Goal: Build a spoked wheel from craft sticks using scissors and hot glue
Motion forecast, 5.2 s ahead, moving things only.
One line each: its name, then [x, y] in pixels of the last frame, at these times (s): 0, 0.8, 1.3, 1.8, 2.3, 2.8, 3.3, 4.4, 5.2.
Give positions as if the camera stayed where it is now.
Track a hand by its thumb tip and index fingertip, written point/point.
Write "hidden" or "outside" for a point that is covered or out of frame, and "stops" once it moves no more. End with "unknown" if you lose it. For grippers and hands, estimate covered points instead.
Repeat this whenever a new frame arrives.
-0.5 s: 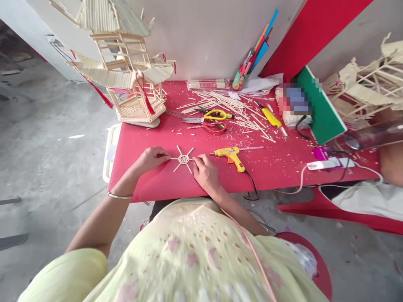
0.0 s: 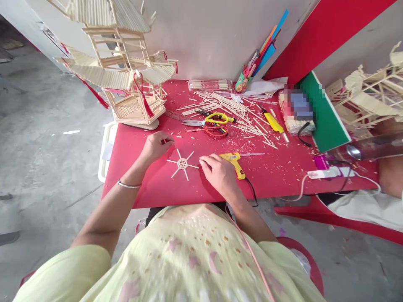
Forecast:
scissors with red and yellow handles: [209, 124] [209, 124] [209, 124] [209, 124] [209, 124] [209, 124] [204, 123] [205, 131] [205, 131]
thin wooden craft stick: hidden hidden hidden hidden hidden [191, 108] [171, 137] [176, 143] [181, 151]
left hand: [172, 142]/[173, 143] [172, 140]/[173, 142] [184, 122]/[187, 123] [193, 101]/[193, 104] [189, 104]/[190, 106] [189, 111]/[190, 109] [174, 135]/[172, 138] [176, 145]/[176, 146] [179, 149]/[182, 151]
right hand: [203, 161]/[199, 160] [205, 157]/[202, 157] [212, 139]/[211, 138] [220, 147]/[218, 147] [219, 148]/[216, 149] [227, 128]/[221, 121] [215, 126]/[213, 117] [217, 131]/[218, 113] [185, 177]/[191, 175]

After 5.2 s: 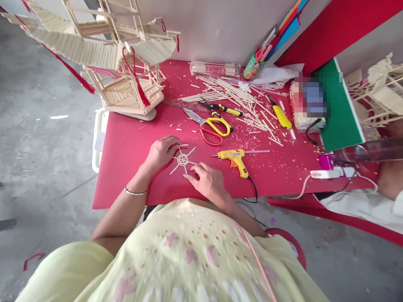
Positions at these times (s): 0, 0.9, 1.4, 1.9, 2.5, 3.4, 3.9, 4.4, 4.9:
yellow hot glue gun: [234, 158] [227, 154] [207, 149] [219, 149] [217, 146] [237, 156] [238, 152] stops
thin wooden craft stick: [181, 146] [181, 144] [180, 145] [178, 148] [174, 151] [171, 156] [173, 155] [178, 156] [179, 155]
left hand: [180, 145]/[183, 146] [179, 144]/[181, 145] [177, 146]/[179, 146] [175, 149]/[177, 150] [172, 153]/[173, 153] [169, 160]/[170, 158] [171, 157]/[173, 157] stops
right hand: [186, 176]/[192, 172] [232, 167]/[234, 157] [217, 159]/[217, 147] [227, 160]/[229, 149] [227, 158]/[227, 147] [222, 170]/[223, 162] [194, 173]/[195, 169] [195, 170]/[194, 168] [194, 169]/[194, 167]

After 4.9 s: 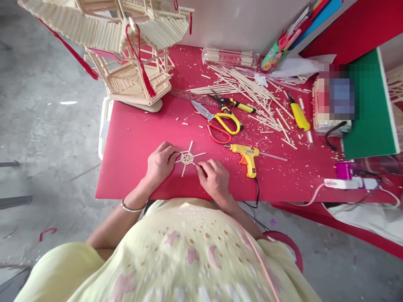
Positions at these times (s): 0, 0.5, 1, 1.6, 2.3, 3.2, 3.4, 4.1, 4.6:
scissors with red and yellow handles: [217, 120] [217, 120] [217, 120] [217, 120] [217, 120] [204, 113] [204, 113] [214, 119] [214, 119]
thin wooden craft stick: [183, 152] [184, 151] [182, 152] [183, 154] [185, 153] [179, 143] [181, 146] [184, 151] [182, 151]
left hand: [176, 152]/[180, 153] [178, 152]/[180, 153] [177, 152]/[180, 154] [181, 155]/[181, 157] [183, 157]/[186, 154] [171, 143]/[174, 145] [173, 147]/[177, 148] [176, 150]/[179, 152] [176, 150]/[179, 152]
right hand: [198, 167]/[198, 165] [198, 167]/[198, 165] [198, 167]/[198, 165] [188, 163]/[188, 150] [195, 158]/[185, 152] [203, 123]/[202, 126] [202, 122]/[201, 125] [192, 152]/[188, 149] [191, 153]/[187, 150]

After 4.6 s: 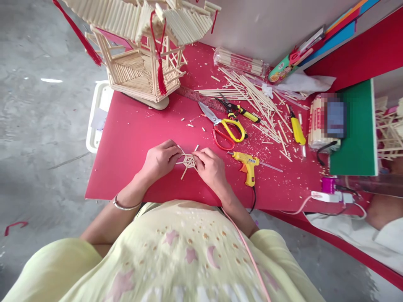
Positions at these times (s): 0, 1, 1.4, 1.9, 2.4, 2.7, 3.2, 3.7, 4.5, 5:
scissors with red and yellow handles: [222, 125] [222, 125] [219, 122] [215, 150] [214, 153] [213, 151] [215, 152] [216, 153] [215, 158] [225, 164]
thin wooden craft stick: [186, 154] [186, 150] [191, 125] [204, 122] [206, 129] [206, 129] [208, 131] [214, 132] [213, 136] [199, 135]
left hand: [180, 153]/[182, 155] [181, 150]/[181, 151] [187, 129]/[183, 133] [201, 126]/[195, 129] [205, 132]/[198, 134] [204, 132]/[198, 134] [205, 133]/[200, 135] [208, 137]/[208, 139] [210, 141]/[204, 146] [205, 136]/[202, 139]
right hand: [196, 157]/[191, 154] [212, 147]/[207, 139] [223, 130]/[226, 114] [206, 159]/[214, 136] [205, 161]/[210, 140] [204, 160]/[210, 139] [206, 161]/[211, 140] [214, 162]/[212, 144] [213, 167]/[210, 147] [219, 171]/[208, 162]

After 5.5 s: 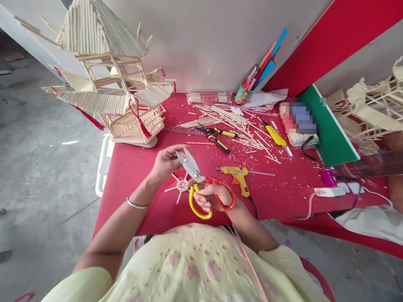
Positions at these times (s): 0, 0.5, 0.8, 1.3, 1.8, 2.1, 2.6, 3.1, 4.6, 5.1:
scissors with red and yellow handles: [203, 182] [207, 180] [200, 174] [198, 175] [199, 177] [199, 177] [198, 178] [201, 179] [196, 176] [194, 176]
thin wooden craft stick: [181, 151] [185, 155] [183, 161] [186, 163] [189, 165] [189, 166] [191, 165] [179, 159] [184, 167] [184, 166]
left hand: [190, 159]/[189, 147] [188, 160]/[186, 156] [188, 161]/[189, 161] [187, 163]/[192, 164] [192, 163]/[194, 164] [190, 165]/[193, 165] [191, 167]/[192, 167] [184, 161]/[181, 161] [186, 164]/[184, 163] [186, 164]/[184, 164]
right hand: [202, 193]/[187, 187] [201, 188]/[195, 176] [197, 183]/[199, 166] [195, 183]/[197, 168] [199, 183]/[197, 172] [199, 183]/[197, 170] [196, 182]/[195, 174] [198, 187]/[196, 175] [193, 182]/[194, 170] [192, 183]/[193, 170]

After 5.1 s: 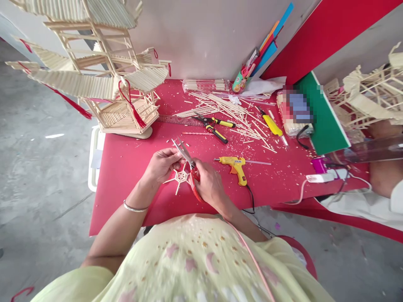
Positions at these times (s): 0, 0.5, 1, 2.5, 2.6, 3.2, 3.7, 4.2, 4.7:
scissors with red and yellow handles: [193, 167] [192, 168] [193, 168] [205, 136] stops
yellow hot glue gun: [236, 164] [236, 164] [236, 164] [236, 164] [236, 164] [236, 164] [236, 164] [234, 164] [199, 163]
thin wooden craft stick: [183, 157] [180, 158] [183, 156] [179, 169] stops
left hand: [185, 155]/[182, 155] [183, 156]/[180, 156] [184, 155]/[183, 155] [179, 170]/[180, 171] [179, 169]/[180, 171] [177, 169]/[179, 171] [177, 170]/[178, 171] [177, 168]/[178, 170] [173, 168]/[177, 169]
right hand: [191, 174]/[192, 161] [190, 174]/[190, 162] [192, 172]/[190, 163] [189, 182]/[188, 182] [189, 182]/[188, 181] [189, 181]/[188, 181] [204, 178]/[201, 174] [237, 175]/[238, 171] [203, 177]/[206, 167]

